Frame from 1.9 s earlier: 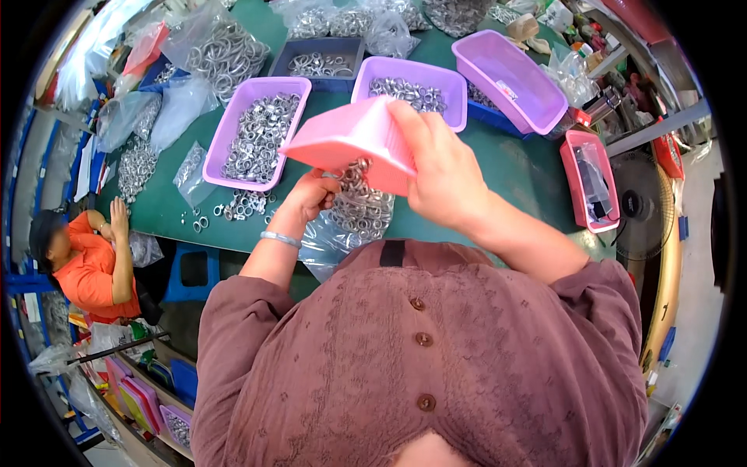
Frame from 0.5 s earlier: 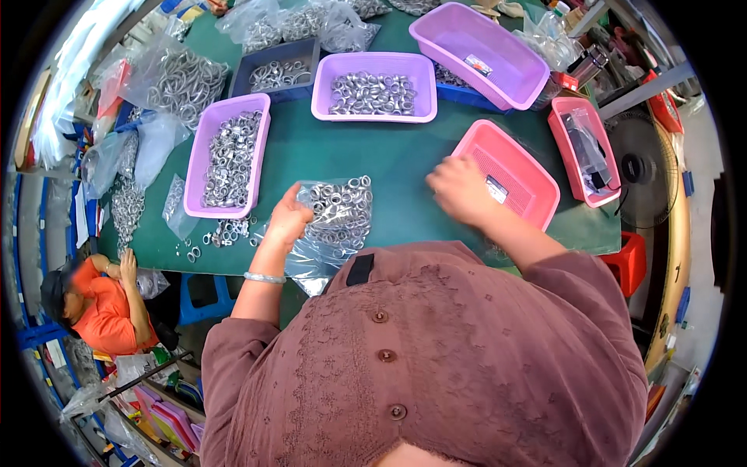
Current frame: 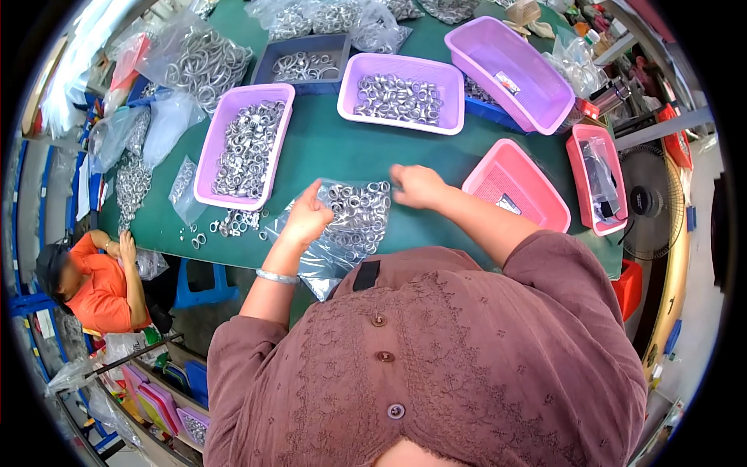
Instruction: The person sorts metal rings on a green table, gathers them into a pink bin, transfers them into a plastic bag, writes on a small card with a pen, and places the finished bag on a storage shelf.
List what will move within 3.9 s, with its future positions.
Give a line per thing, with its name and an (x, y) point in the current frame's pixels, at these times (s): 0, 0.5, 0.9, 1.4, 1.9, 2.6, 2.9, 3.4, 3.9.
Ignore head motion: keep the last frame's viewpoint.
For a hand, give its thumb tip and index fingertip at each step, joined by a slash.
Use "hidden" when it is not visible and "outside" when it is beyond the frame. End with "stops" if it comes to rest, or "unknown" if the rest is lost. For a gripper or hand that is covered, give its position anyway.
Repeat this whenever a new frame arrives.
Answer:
clear plastic bag of metal rings: (342, 231) (341, 230) (340, 228) (337, 179) (358, 165) stops
left hand: (328, 217)/(317, 184) (331, 217)/(320, 184) (329, 216)/(317, 177) (276, 165)/(255, 121) (298, 115)/(292, 93) (458, 163)/(464, 148) (496, 204)/(501, 192) (515, 213)/(518, 203) (506, 218)/(509, 205)
right hand: (395, 197)/(395, 185) (379, 195)/(376, 187) (381, 201)/(375, 181) (373, 156)/(373, 129) (419, 148)/(417, 128) (590, 214)/(587, 213) (584, 212)/(583, 213) (599, 228)/(594, 210) (600, 226)/(592, 217)

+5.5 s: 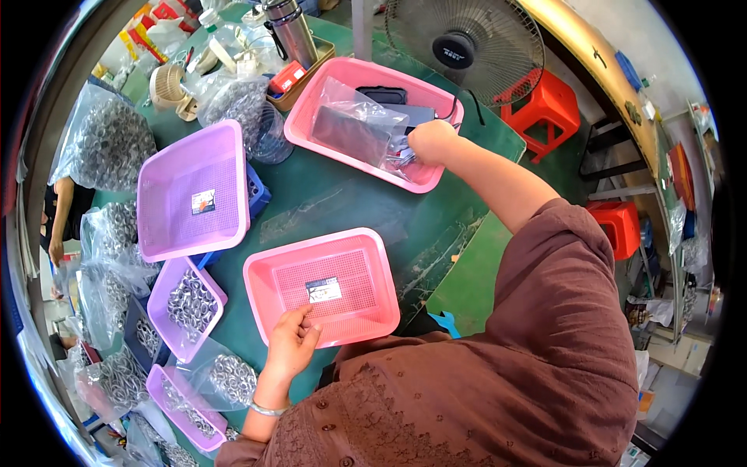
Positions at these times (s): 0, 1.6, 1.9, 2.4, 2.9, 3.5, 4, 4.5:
small white paper card: hidden (299, 398) (311, 383) (309, 386) (307, 387) (308, 386) (309, 386) hidden
black and clear pen: hidden (330, 400) (318, 399) (314, 370) (321, 374) (321, 371) stops
right hand: (428, 157)/(424, 151) (316, 386)/(294, 391) (303, 409)/(299, 392) (302, 385)/(309, 377) (306, 386)/(315, 379) (305, 383)/(315, 377) stops

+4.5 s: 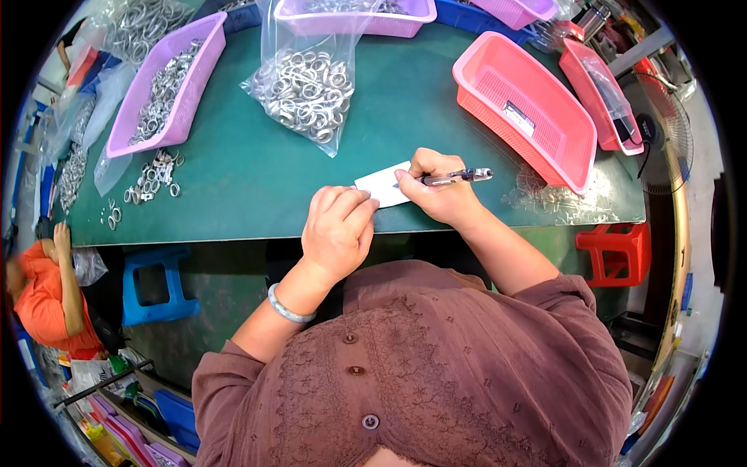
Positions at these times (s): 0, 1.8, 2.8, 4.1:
black and clear pen: (444, 179) (449, 177) (456, 175) (464, 166)
right hand: (397, 175)/(422, 180) (405, 176)/(429, 181) (408, 172)/(431, 182) (416, 160)/(435, 173)

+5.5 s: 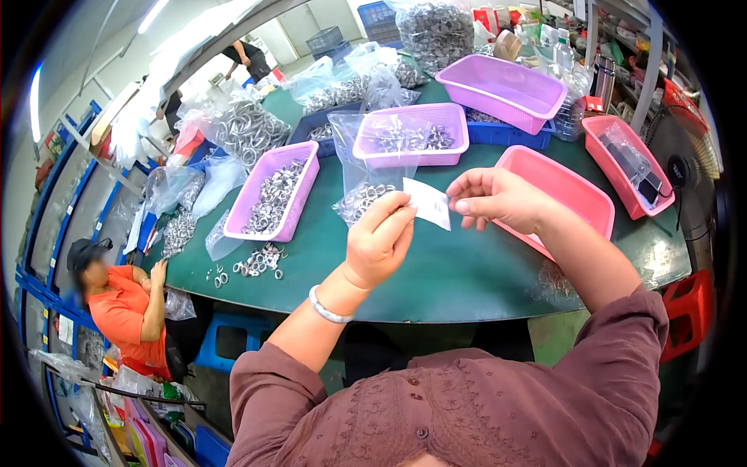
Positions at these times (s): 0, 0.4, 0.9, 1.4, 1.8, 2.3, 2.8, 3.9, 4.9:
clear plastic bag of metal rings: (370, 177) (370, 177) (368, 181) (352, 191) (309, 227) (184, 301) (159, 405) (132, 382) (119, 324)
small white paper card: (427, 203) (418, 121) (384, 157) (357, 186) hidden hidden hidden (128, 386) (115, 326)
left hand: (409, 215)/(413, 205) (377, 154)/(374, 126) (357, 152)/(358, 139) (341, 158)/(338, 155) (310, 189)/(308, 188) (182, 307)/(165, 279) (172, 408)/(162, 389) (118, 379)/(120, 378) (107, 318)/(109, 318)
right hand: (457, 205)/(449, 193) (435, 114)/(433, 110) (386, 144)/(381, 145) (389, 146)/(390, 152) (364, 184)/(365, 182) (189, 279)/(178, 290) (135, 395)/(135, 398) (146, 348)/(148, 348) (158, 301)/(161, 304)

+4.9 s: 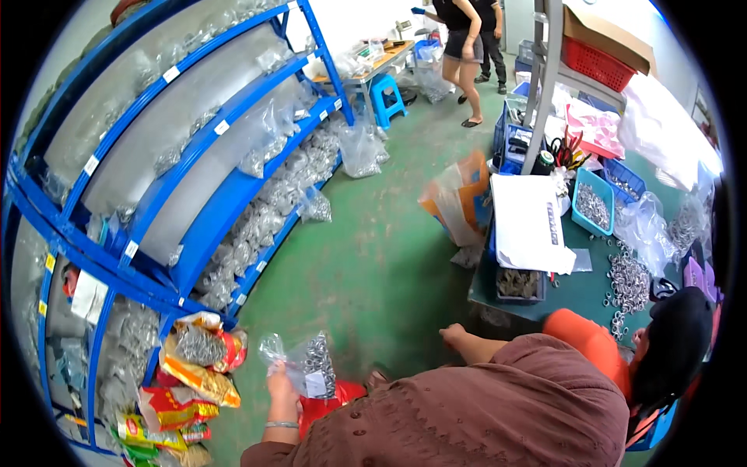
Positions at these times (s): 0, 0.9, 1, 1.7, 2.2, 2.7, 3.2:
clear plastic bag of metal rings: (307, 367) (187, 171) (189, 155) (140, 185) (145, 196) hidden hidden
small white paper card: (315, 384) (189, 184) (191, 166) (140, 189) (143, 195) hidden hidden
left hand: (277, 358)/(281, 356) (161, 164)/(164, 163) (163, 144)/(165, 143) (120, 165)/(120, 168) (133, 173)/(131, 176) (154, 143)/(151, 144) (282, 142)/(285, 134)
right hand: (437, 333)/(442, 337) (382, 222)/(384, 226) (376, 205)/(378, 210) (319, 189)/(324, 194) (308, 209)/(312, 214) (335, 286)/(331, 293) (307, 401)/(305, 401)

